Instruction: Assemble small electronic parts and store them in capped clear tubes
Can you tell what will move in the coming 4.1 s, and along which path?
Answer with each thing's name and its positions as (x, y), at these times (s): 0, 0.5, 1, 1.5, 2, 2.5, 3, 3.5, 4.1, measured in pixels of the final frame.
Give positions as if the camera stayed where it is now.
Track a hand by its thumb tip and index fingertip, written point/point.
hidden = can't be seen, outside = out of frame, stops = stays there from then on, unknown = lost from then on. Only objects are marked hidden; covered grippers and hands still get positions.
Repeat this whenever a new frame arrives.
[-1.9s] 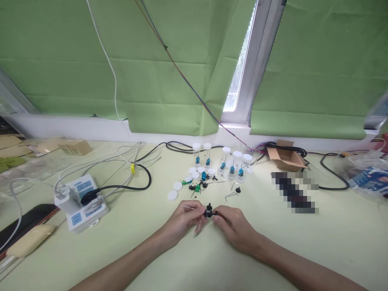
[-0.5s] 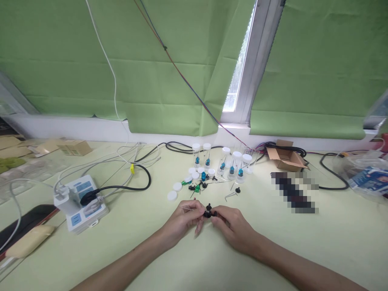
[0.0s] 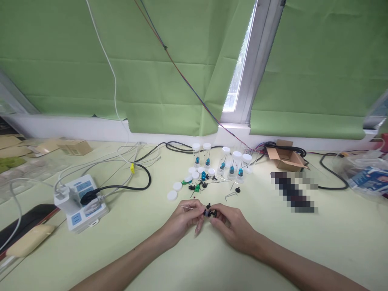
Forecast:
right hand: (212, 219)/(208, 215) (212, 217)/(214, 225) (213, 214)/(219, 230) (212, 221)/(211, 212) (215, 218)/(214, 222) (214, 216)/(214, 221) (213, 222)/(214, 222) (215, 217)/(219, 228) (216, 214)/(219, 228)

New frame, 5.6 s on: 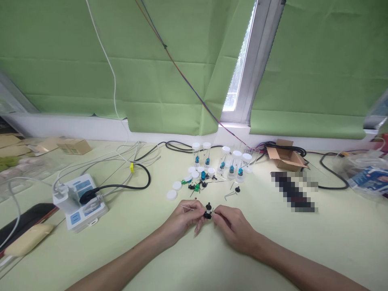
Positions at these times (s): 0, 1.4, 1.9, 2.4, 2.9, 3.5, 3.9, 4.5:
right hand: (214, 215)/(216, 226) (214, 215)/(212, 216) (213, 219)/(213, 216) (215, 214)/(214, 222) (214, 216)/(211, 216) (212, 216)/(211, 223) (211, 220)/(213, 224) (213, 214)/(218, 229)

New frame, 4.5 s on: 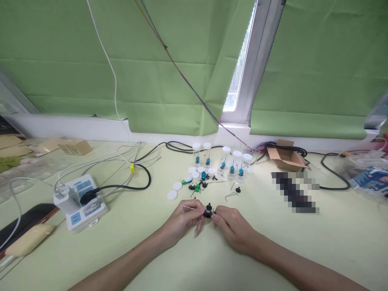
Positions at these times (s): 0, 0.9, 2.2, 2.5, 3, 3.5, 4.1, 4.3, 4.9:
right hand: (214, 214)/(218, 230) (213, 215)/(217, 229) (213, 214)/(210, 223) (211, 219)/(207, 212) (213, 214)/(214, 227) (210, 220)/(207, 211) (213, 214)/(218, 228) (210, 219)/(207, 211) (213, 214)/(220, 228)

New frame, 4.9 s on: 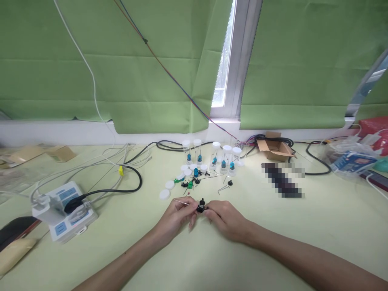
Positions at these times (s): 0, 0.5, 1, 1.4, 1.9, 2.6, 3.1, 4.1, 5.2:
right hand: (205, 209)/(213, 222) (204, 213)/(200, 209) (206, 211)/(212, 220) (207, 208)/(209, 221) (206, 212)/(205, 206) (208, 205)/(205, 212) (206, 211)/(204, 211) (205, 208)/(201, 210) (204, 213)/(200, 205)

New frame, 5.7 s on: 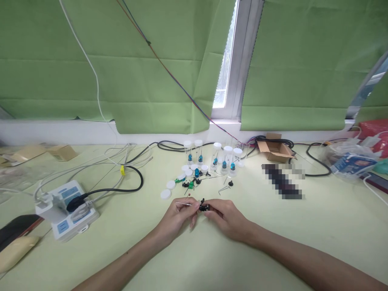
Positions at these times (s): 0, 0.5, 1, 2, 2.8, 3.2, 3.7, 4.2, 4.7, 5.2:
right hand: (205, 211)/(202, 215) (207, 207)/(206, 217) (206, 210)/(209, 218) (206, 208)/(212, 220) (205, 209)/(206, 215) (206, 205)/(210, 220) (204, 209)/(200, 210) (205, 208)/(212, 219) (205, 207)/(205, 217) (204, 210)/(203, 215)

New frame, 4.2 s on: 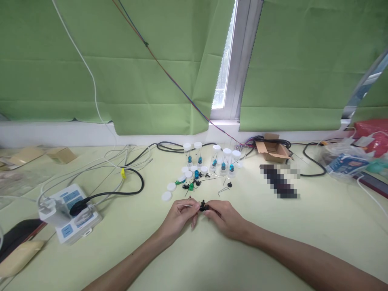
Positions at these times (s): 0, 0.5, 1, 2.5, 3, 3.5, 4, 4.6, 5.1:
small black component assembly with metal rod: (203, 207) (203, 207) (204, 207) (203, 206) (198, 205) stops
left hand: (200, 204)/(200, 217) (200, 204)/(199, 218) (201, 204)/(200, 214) (202, 203)/(201, 212) (197, 204)/(191, 215) (196, 205)/(196, 209) (194, 204)/(195, 196) (191, 204)/(194, 194) (191, 204)/(194, 198)
right hand: (206, 210)/(213, 220) (205, 209)/(206, 218) (204, 212)/(203, 216) (202, 217)/(199, 206) (207, 207)/(203, 198) (207, 207)/(202, 198) (207, 207)/(202, 198) (206, 209)/(201, 204) (205, 184)/(204, 190)

